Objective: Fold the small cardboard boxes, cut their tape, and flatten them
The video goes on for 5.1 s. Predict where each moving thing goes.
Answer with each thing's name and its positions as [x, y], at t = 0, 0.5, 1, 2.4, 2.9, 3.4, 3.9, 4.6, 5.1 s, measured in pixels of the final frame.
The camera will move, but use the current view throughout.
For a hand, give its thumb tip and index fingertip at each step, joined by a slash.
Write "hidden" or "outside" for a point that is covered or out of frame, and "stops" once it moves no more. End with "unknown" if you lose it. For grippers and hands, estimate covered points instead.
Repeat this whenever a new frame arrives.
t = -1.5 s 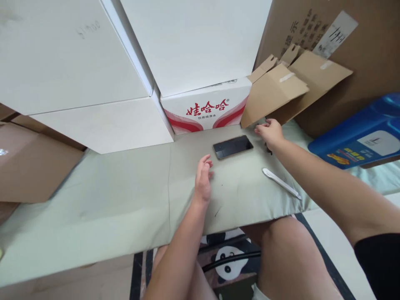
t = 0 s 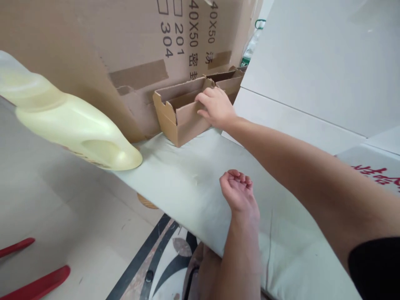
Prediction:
small taped cardboard box: [184, 112] [282, 175] outside [392, 256] [399, 265] outside [384, 256] [353, 239] outside
left hand: [228, 174]/[237, 178] [226, 213]/[245, 221] outside/[399, 241] outside/[392, 222] [376, 243]/[383, 219] [378, 225]/[360, 196] [380, 232]/[364, 217] [343, 213]/[334, 199] outside
right hand: [199, 112]/[195, 103] [307, 201]/[299, 196] outside outside outside outside outside outside outside

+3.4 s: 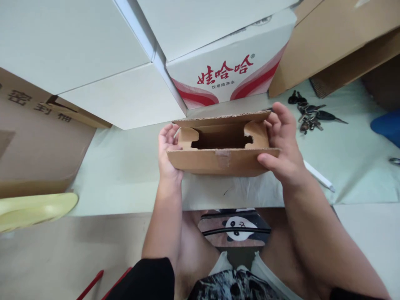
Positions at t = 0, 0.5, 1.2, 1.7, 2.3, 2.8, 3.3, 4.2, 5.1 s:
small taped cardboard box: [223, 147] [226, 150] [209, 154] [231, 172] [222, 155] [230, 156] [238, 158] [238, 159] [233, 160]
white utility knife: [317, 174] [317, 174] [317, 174] [317, 174] [317, 174] hidden hidden hidden [299, 145]
left hand: [179, 143]/[170, 128] [187, 145]/[180, 140] [175, 146]/[165, 141] [172, 151]/[187, 137] unknown
right hand: [255, 158]/[266, 106] [253, 142]/[251, 143] [230, 199]/[231, 156] [261, 138]/[254, 132] [254, 171]/[252, 114] [261, 142]/[256, 123] [284, 137]/[279, 128] [272, 154]/[270, 149] [302, 127]/[290, 139]

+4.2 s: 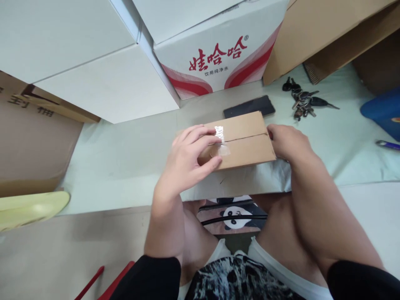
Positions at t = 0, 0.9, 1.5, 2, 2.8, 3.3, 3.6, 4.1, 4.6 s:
white utility knife: hidden [298, 122] [280, 134] [273, 139] [271, 148] [269, 151] [269, 153] [275, 150] [268, 152]
left hand: [219, 156]/[221, 145] [221, 157]/[222, 137] [221, 157]/[218, 129] [220, 157]/[219, 130] [221, 157]/[220, 134] [221, 156]/[221, 135] stops
right hand: [266, 143]/[264, 139] [297, 104]/[285, 119] [263, 135]/[257, 133] [278, 130]/[253, 141] [253, 152]/[253, 152] [253, 154]/[255, 155] [253, 156]/[254, 157] [259, 151]/[264, 152] [252, 155]/[257, 155]

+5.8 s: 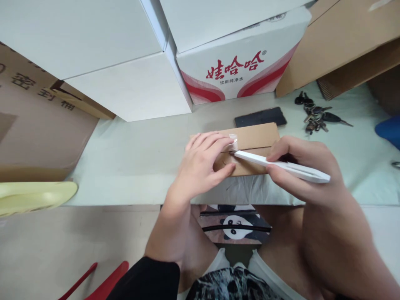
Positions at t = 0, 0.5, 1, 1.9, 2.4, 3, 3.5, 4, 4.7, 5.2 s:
small taped cardboard box: [240, 151] [240, 151] [240, 151] [240, 151] [240, 152] [248, 163] stops
white utility knife: [281, 166] [283, 163] [275, 166] [273, 163] [309, 157] [307, 165] [306, 162] [305, 163] [309, 160] [309, 161]
left hand: [234, 162]/[236, 144] [234, 162]/[236, 145] [235, 161]/[235, 145] [235, 161]/[235, 148] [234, 163]/[233, 144] [240, 169]/[235, 145] [241, 168]/[237, 145] [241, 166]/[237, 144] [241, 166]/[237, 145] [245, 163]/[237, 143]
right hand: [267, 166]/[276, 171] [269, 163]/[276, 166] [259, 167]/[268, 169] [261, 165]/[267, 168] [327, 143]/[284, 147] [284, 155]/[290, 166] [271, 154]/[275, 161] [266, 154]/[271, 164] [273, 153]/[283, 167] [269, 154]/[278, 166]

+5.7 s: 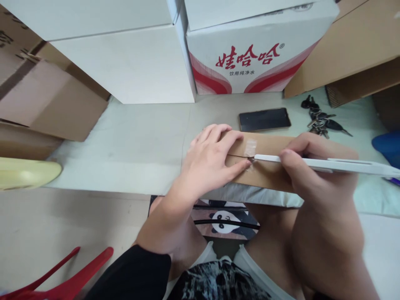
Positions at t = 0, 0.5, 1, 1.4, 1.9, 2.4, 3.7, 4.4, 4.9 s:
small taped cardboard box: [254, 160] [254, 159] [251, 157] [252, 159] [251, 158] [248, 159] [218, 148] [239, 146] [241, 145]
white utility knife: [325, 164] [325, 163] [337, 158] [336, 161] [332, 164] [320, 162] hidden hidden hidden
left hand: [247, 160]/[241, 140] [248, 160]/[242, 140] [213, 150]/[224, 127] [214, 152]/[228, 138] [214, 153]/[229, 138] [213, 154]/[227, 138] [169, 112]/[173, 111] [189, 117]/[179, 129] [199, 129]/[206, 143]
right hand: [280, 151]/[290, 167] [280, 151]/[289, 167] [296, 147]/[300, 164] [288, 149]/[294, 163] [281, 153]/[287, 165] [274, 153]/[284, 163] [268, 149]/[264, 144] [289, 159]/[262, 150] [295, 151]/[285, 136]

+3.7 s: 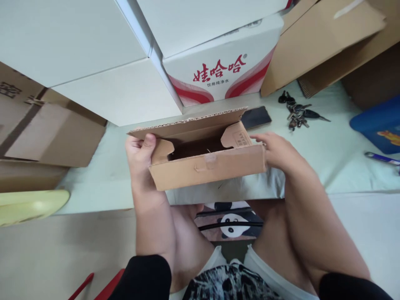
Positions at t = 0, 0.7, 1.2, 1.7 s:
small taped cardboard box: [203, 154] [215, 150] [218, 148] [219, 145]
left hand: [148, 132]/[156, 130] [166, 134]/[164, 144] [178, 142]/[191, 151] [155, 132]/[165, 143]
right hand: [252, 147]/[249, 143] [256, 155]/[239, 150] [260, 147]/[256, 135] [255, 157]/[262, 127]

